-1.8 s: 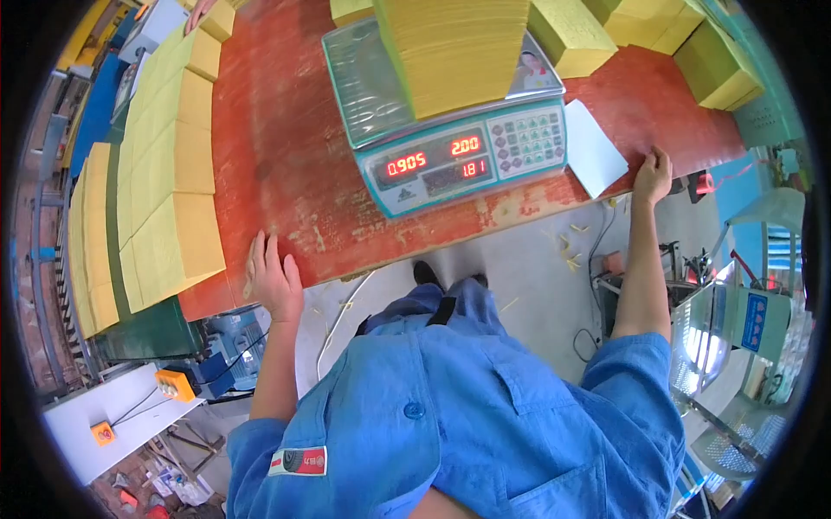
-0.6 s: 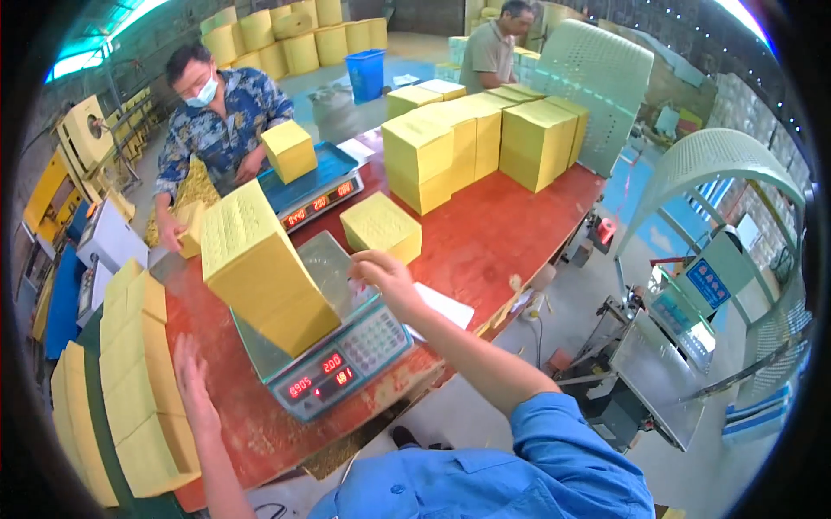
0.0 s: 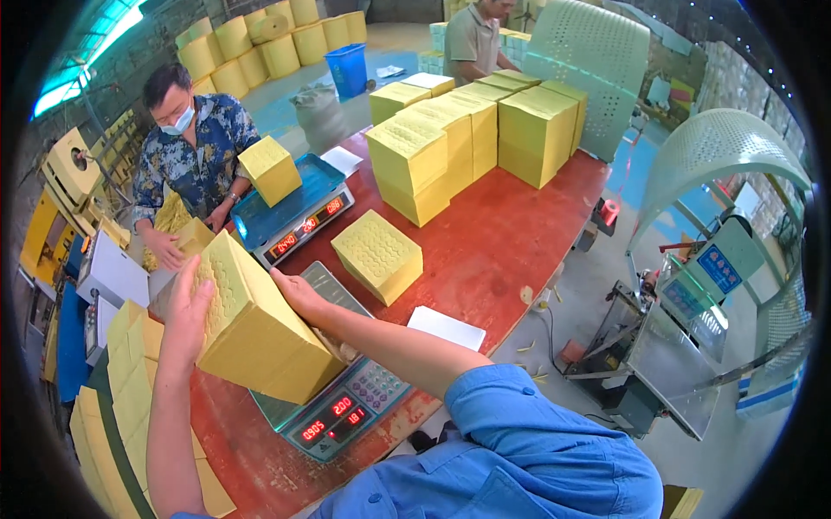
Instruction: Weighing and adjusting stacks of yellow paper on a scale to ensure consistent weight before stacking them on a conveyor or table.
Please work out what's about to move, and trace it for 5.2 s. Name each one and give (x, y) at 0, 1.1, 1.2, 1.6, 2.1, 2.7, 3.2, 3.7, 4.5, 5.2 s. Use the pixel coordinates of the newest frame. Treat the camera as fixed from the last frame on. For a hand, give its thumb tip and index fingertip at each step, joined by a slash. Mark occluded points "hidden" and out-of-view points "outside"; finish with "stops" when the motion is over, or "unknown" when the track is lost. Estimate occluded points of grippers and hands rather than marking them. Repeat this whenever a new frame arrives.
tall yellow paper stack: (260, 324) (250, 361) (253, 382) (295, 377) (458, 233) (489, 170) (513, 155) (521, 154) stops
yellow paper stack: (210, 490) (210, 490) (210, 490) (210, 490) (210, 490) (210, 490) (210, 490) (210, 490) (217, 488) (265, 514)
left hand: (198, 287)/(190, 258) (189, 357)/(208, 349) (186, 376)/(209, 361) (234, 391)/(263, 370) (461, 204)/(460, 209) (501, 140)/(493, 153) (508, 138)/(495, 151) (388, 382)/(382, 370) (214, 494)/(193, 485) outside/(258, 516)
right hand: (271, 271)/(263, 291) (380, 392)/(369, 393) (347, 405)/(336, 409) (382, 366)/(363, 368) (516, 225)/(501, 232) (535, 213)/(533, 203) (535, 219)/(531, 209) (464, 306)/(455, 312) (357, 518)/(349, 511) outside/(298, 504)

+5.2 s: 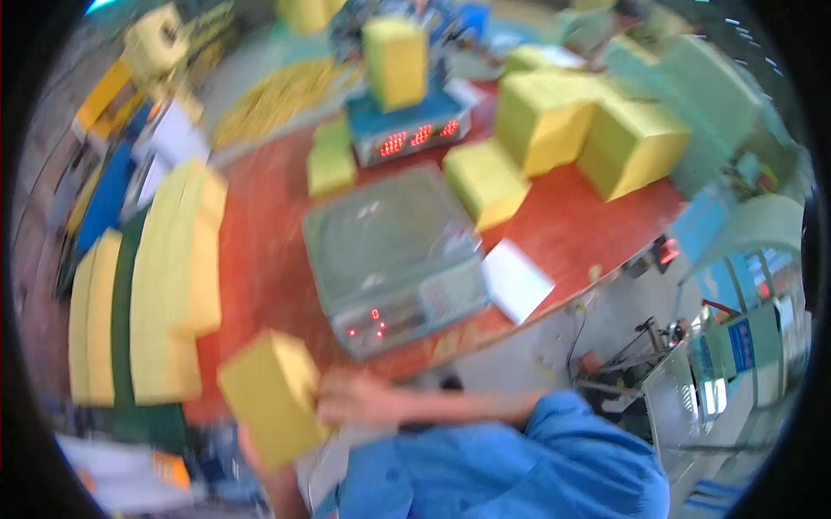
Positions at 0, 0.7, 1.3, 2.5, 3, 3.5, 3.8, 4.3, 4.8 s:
yellow paper stack: (273, 396) (378, 220) (382, 244) (382, 244) (382, 244) (382, 244) (382, 244) (382, 244) (381, 261)
yellow paper stack: (192, 288) (192, 288) (199, 307) (272, 408) (264, 365) (353, 177) (355, 181) stops
left hand: (254, 419)/(260, 398) (358, 265)/(392, 257) (213, 295)/(186, 282) (261, 433)/(255, 418) (248, 422)/(252, 391) (306, 167)/(330, 175) (315, 168)/(328, 176) (302, 173)/(324, 186) (332, 188)/(336, 173)
right hand: (322, 414)/(313, 395) (394, 205)/(380, 185) (321, 316)/(302, 297) (279, 399)/(289, 382) (329, 320)/(328, 307) (392, 149)/(381, 160) (393, 158)/(382, 168) (394, 167)/(382, 174) (388, 165)/(375, 171)

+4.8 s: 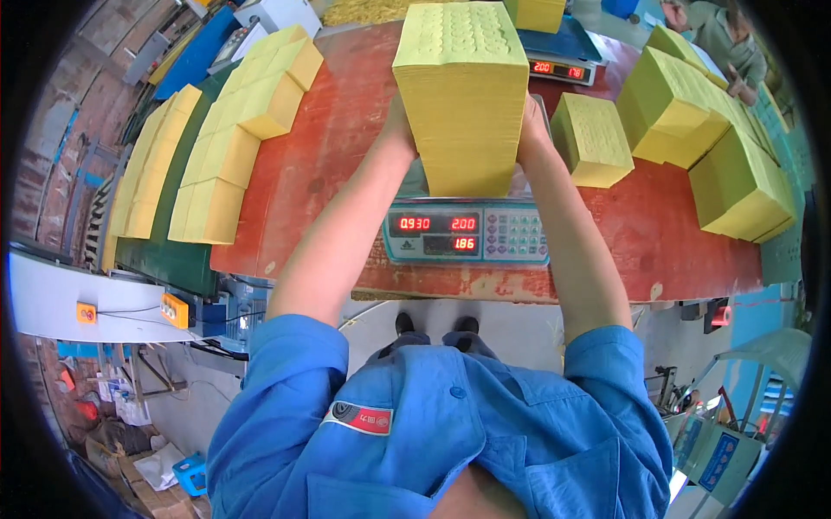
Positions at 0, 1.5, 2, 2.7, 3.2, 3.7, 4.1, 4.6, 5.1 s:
yellow paper stack: (462, 75) (492, 77) stops
thin bunch of yellow paper sheets: hidden hidden (422, 57) (447, 63) (432, 56) (357, 230) (361, 251) (373, 294) (347, 271)
left hand: (440, 70)/(450, 59) (297, 249)/(288, 234) (349, 132)/(351, 126) (452, 83)/(450, 77) (414, 51)/(413, 54) (346, 256)/(344, 253) (330, 289)/(322, 287) (351, 324)/(355, 324) (325, 278)/(326, 266)
right hand: (510, 70)/(494, 72) (459, 347)/(457, 348) (642, 284)/(639, 278) (655, 287)/(654, 280) (650, 287)/(651, 281) (515, 299)/(509, 293) (406, 317)/(402, 313) (379, 307)/(376, 300) (367, 273)/(359, 256)

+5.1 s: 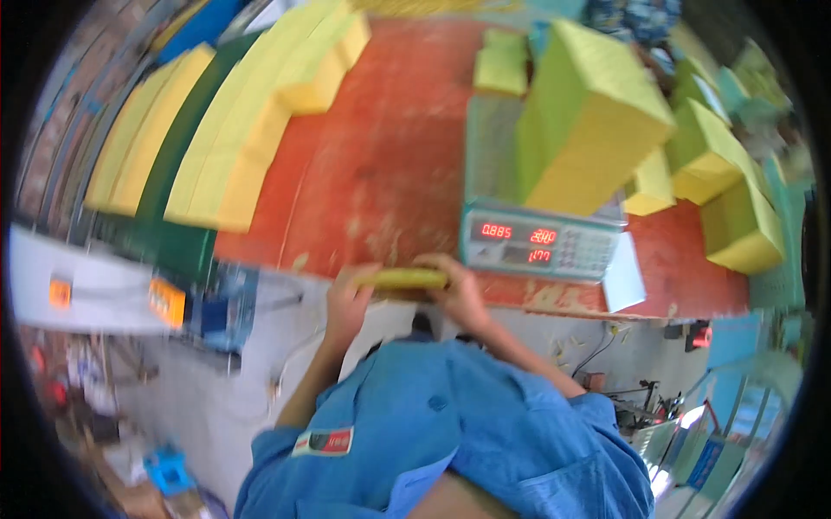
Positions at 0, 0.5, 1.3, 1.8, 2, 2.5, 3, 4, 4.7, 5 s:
yellow paper stack: (569, 169) (569, 169) (569, 169) (569, 169) (569, 169) (569, 169) (569, 169) (551, 202) (612, 234) (691, 253)
yellow paper stack: (602, 93) (602, 93) (602, 93) (602, 93) (602, 93) (602, 93) (602, 93) (593, 132) (657, 177) (718, 220)
thin bunch of yellow paper sheets: (403, 278) (606, 49) (604, 67) (609, 68) (620, 77) hidden hidden (577, 96) (643, 153) (713, 213)
left hand: (372, 283)/(374, 269) (539, 38)/(536, 57) (569, 50)/(565, 65) (575, 52)/(565, 67) (526, 59)/(515, 82) (351, 253)/(356, 272) (366, 238)/(374, 254) (553, 79)/(544, 99) (632, 137)/(611, 147) (723, 211)/(703, 214)
right hand: (426, 282)/(421, 263) (663, 103)/(677, 72) (637, 81)/(635, 68) (643, 82)/(638, 66) (696, 122)/(691, 106) (618, 288)/(611, 279) (637, 245)/(629, 238) (613, 209)/(597, 199) (630, 260)/(610, 247) (698, 274)/(687, 258)

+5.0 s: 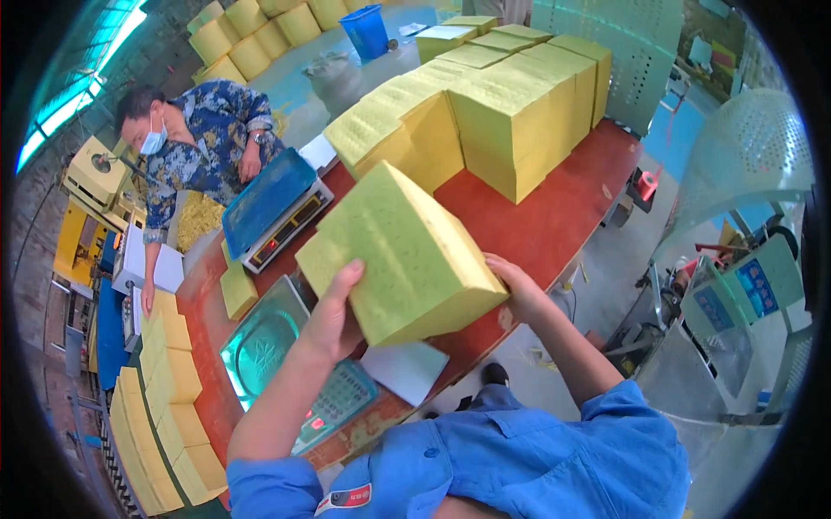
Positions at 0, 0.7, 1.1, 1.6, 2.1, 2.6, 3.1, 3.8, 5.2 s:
yellow paper stack: (448, 266) (495, 226) (495, 216) (473, 200) stops
yellow paper stack: (383, 253) (473, 158) (468, 156) (454, 157) (470, 150) stops
thin bunch of yellow paper sheets: (374, 253) (467, 147) (463, 141) (431, 142) hidden hidden hidden hidden hidden
yellow paper stack: (174, 379) (174, 379) (174, 379) (174, 379) (174, 379) (187, 368) (228, 404) (255, 489) (249, 365)
left hand: (357, 260)/(381, 256) (451, 166)/(404, 160) (486, 212)/(467, 156) (446, 257)/(411, 201) (202, 418)/(195, 415) (180, 360)/(168, 358) (239, 414)/(209, 392) (252, 516)/(251, 491) (253, 453)/(277, 440)
right hand: (487, 262)/(469, 256) (526, 255)/(528, 248) (499, 247)/(499, 242) (495, 261)/(493, 261) (322, 483)/(316, 483) (305, 487)/(299, 479) (303, 484)/(296, 481) (290, 489)/(277, 475) (306, 357)/(293, 348)

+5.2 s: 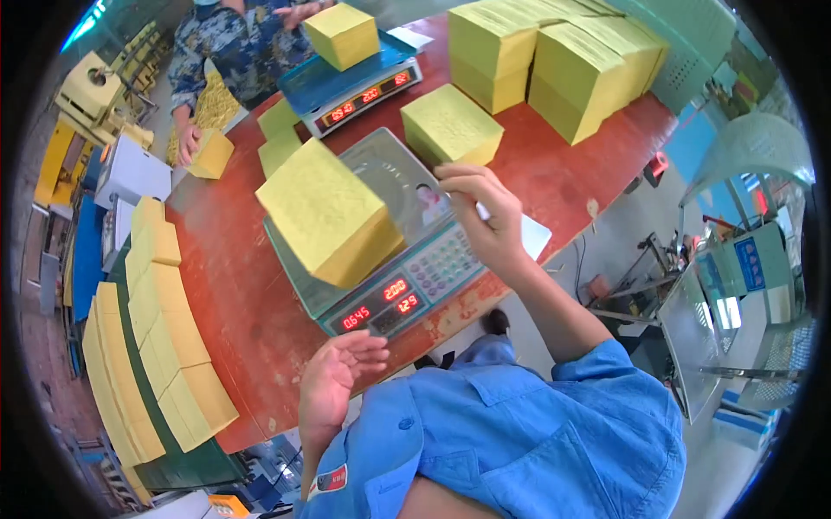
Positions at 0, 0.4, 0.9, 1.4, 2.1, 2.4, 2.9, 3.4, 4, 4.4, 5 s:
yellow paper stack: (328, 214) (328, 214) (328, 214) (328, 214) (328, 214) (328, 214) (328, 214) (328, 214) (328, 214) (328, 214) (368, 214)
embossed yellow paper stack: (452, 128) (452, 128) (535, 158) (580, 169) (613, 206) (609, 210) (519, 159) (281, 177) (306, 169) (316, 154) (332, 131)
left hand: (330, 348)/(362, 328) (421, 115)/(396, 121) (511, 149)/(501, 155) (570, 160)/(557, 161) (611, 191)/(598, 188) (604, 199)/(592, 198) (535, 200)/(480, 147) (219, 182)/(248, 178) (246, 174)/(268, 175) (239, 224)/(274, 203) (280, 165)/(312, 156)
right hand: (453, 197)/(442, 183) (569, 198)/(563, 194) (592, 241)/(582, 246) (554, 278)/(534, 282) (627, 226)/(604, 222) (620, 230)/(601, 229) (543, 134)/(511, 131) (320, 117)/(315, 139) (341, 120)/(334, 137) (364, 119)/(350, 126) (377, 121)/(368, 122)

